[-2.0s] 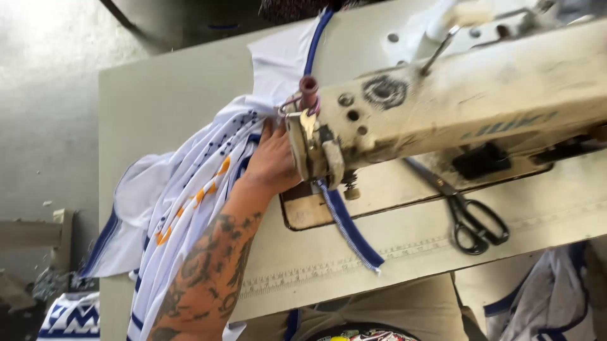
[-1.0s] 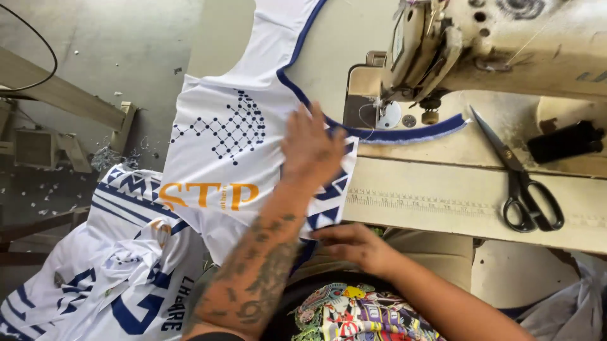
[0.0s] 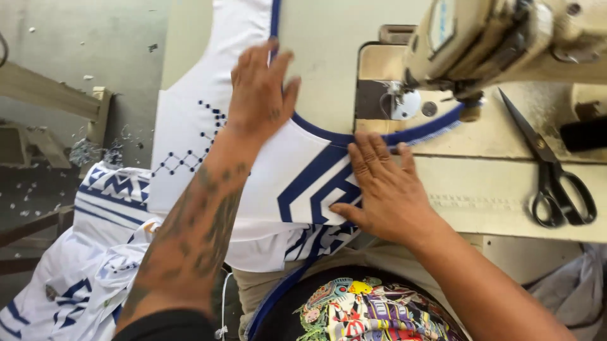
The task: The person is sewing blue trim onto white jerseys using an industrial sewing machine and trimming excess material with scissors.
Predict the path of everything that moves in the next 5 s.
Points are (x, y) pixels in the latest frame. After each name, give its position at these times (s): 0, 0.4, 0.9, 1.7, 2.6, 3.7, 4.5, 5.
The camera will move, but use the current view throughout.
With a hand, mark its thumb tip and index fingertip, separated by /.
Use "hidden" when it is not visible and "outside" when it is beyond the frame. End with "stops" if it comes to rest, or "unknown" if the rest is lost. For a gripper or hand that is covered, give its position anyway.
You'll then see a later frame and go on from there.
black tailor's scissors: (548, 166) (541, 162) (430, 273) (376, 232) (509, 226) (548, 167) (548, 167) (543, 204)
white jersey panel with blue trim and dot pattern: (249, 166) (239, 164) (244, 167) (241, 167) hidden (222, 196) (218, 193) (217, 190)
left hand: (296, 85)/(291, 64) (346, 180)/(346, 154) (348, 180)/(349, 147) (348, 179)/(352, 144) unknown
right hand: (333, 205)/(353, 143) (549, 217)/(548, 195) (449, 298)/(424, 255) (368, 242)/(370, 208) (488, 258)/(503, 225) (381, 253)/(395, 190) (481, 235)/(491, 209) (548, 253)/(545, 242)

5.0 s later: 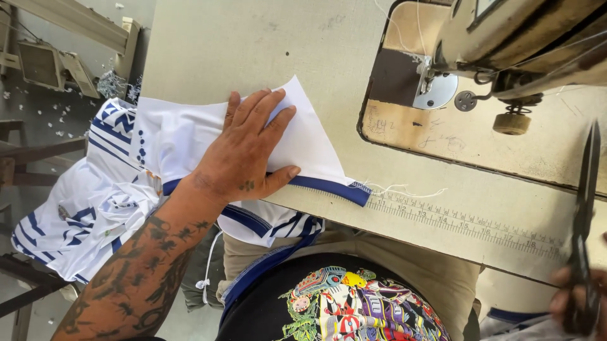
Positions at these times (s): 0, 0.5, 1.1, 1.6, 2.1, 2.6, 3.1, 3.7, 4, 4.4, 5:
black tailor's scissors: (582, 232) (409, 271) (393, 261) (383, 243) (382, 238) (374, 221) (372, 217) (359, 199) (358, 194) (348, 182) (344, 171)
white jersey panel with blue trim and dot pattern: (190, 142) (199, 135) (202, 135) (199, 131) (194, 131) (193, 126) (187, 127) stops
left hand: (297, 168)/(289, 112) (302, 163)/(293, 105) (304, 164)/(296, 104) (305, 165)/(296, 105) (306, 166)/(296, 104) stops
right hand: (567, 287)/(568, 273) outside/(413, 279) (395, 323)/(391, 269) (385, 304)/(384, 252) (388, 305)/(388, 255) (379, 284)/(381, 238) (383, 285)/(386, 237) (367, 255)/(373, 211) (365, 247)/(373, 205) (356, 234)/(366, 195) (353, 226)/(366, 186)

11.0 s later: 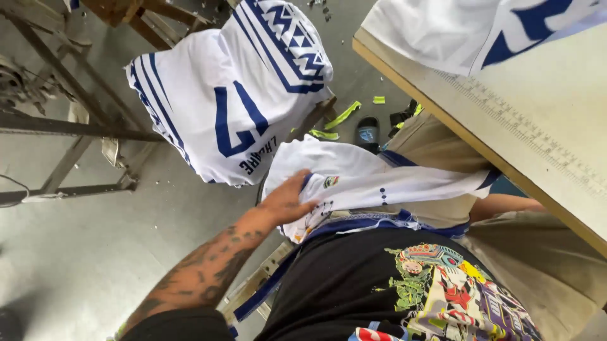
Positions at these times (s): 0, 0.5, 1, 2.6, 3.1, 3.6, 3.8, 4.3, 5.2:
white jersey panel with blue trim and dot pattern: (346, 185) (347, 179) (305, 203) (307, 178) stops
white jersey panel with blue geometric band and crest: (465, 28) (512, 13) outside (483, 144) (467, 124) (472, 82) (467, 91) (483, 77) (519, 127)
left hand: (316, 207)/(309, 175) (341, 173)/(340, 156) (316, 172)/(313, 172) (418, 37)/outside outside outside outside outside outside

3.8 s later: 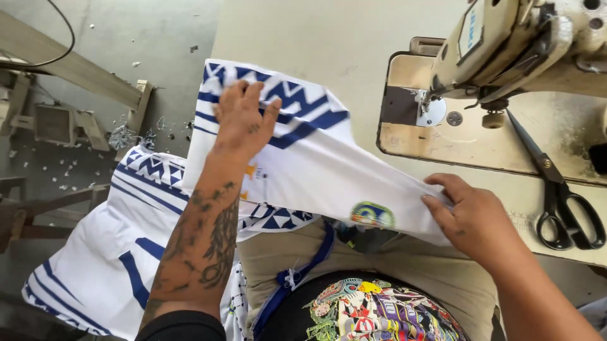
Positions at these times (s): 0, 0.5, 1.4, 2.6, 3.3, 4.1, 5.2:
white jersey panel with blue geometric band and crest: (294, 166) (285, 162) (349, 168) (349, 175) (349, 175) (349, 175) (300, 144)
long blue trim strip: (299, 275) (299, 275) (299, 275) (511, 245) (488, 127) (369, 161) (374, 196)
left hand: (276, 100)/(259, 84) (292, 95)/(261, 74) (373, 120)/(371, 98) (543, 315)/(526, 259) (485, 108)/(462, 126) (407, 98)/(404, 99) (416, 122)/(410, 124)
right hand: (425, 200)/(426, 184) (397, 246)/(386, 228) (535, 282)/(529, 265) outside (547, 209)/(525, 192) (395, 189)/(387, 180) (404, 240)/(407, 234)

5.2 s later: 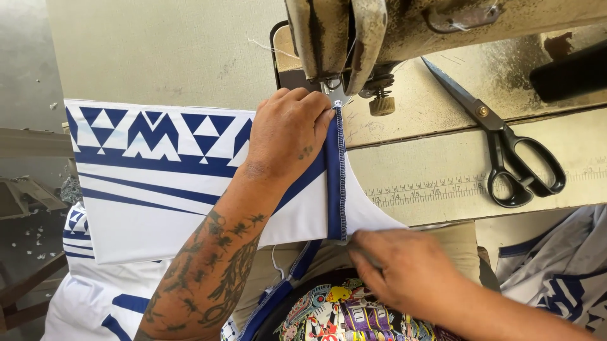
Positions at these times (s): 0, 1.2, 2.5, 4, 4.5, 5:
black tailor's scissors: (495, 128) (495, 128) (495, 128) (431, 120) (505, 73) (505, 73)
white jersey panel with blue geometric band and crest: (199, 189) (211, 185) (203, 182) (279, 186) (246, 177) (250, 179)
left hand: (328, 112)/(323, 116) (331, 112)/(324, 115) (315, 159)/(319, 139) unknown
right hand: (352, 255)/(355, 244) (420, 244)/(447, 210) (331, 189)/(332, 119) (445, 123)/(417, 103) unknown

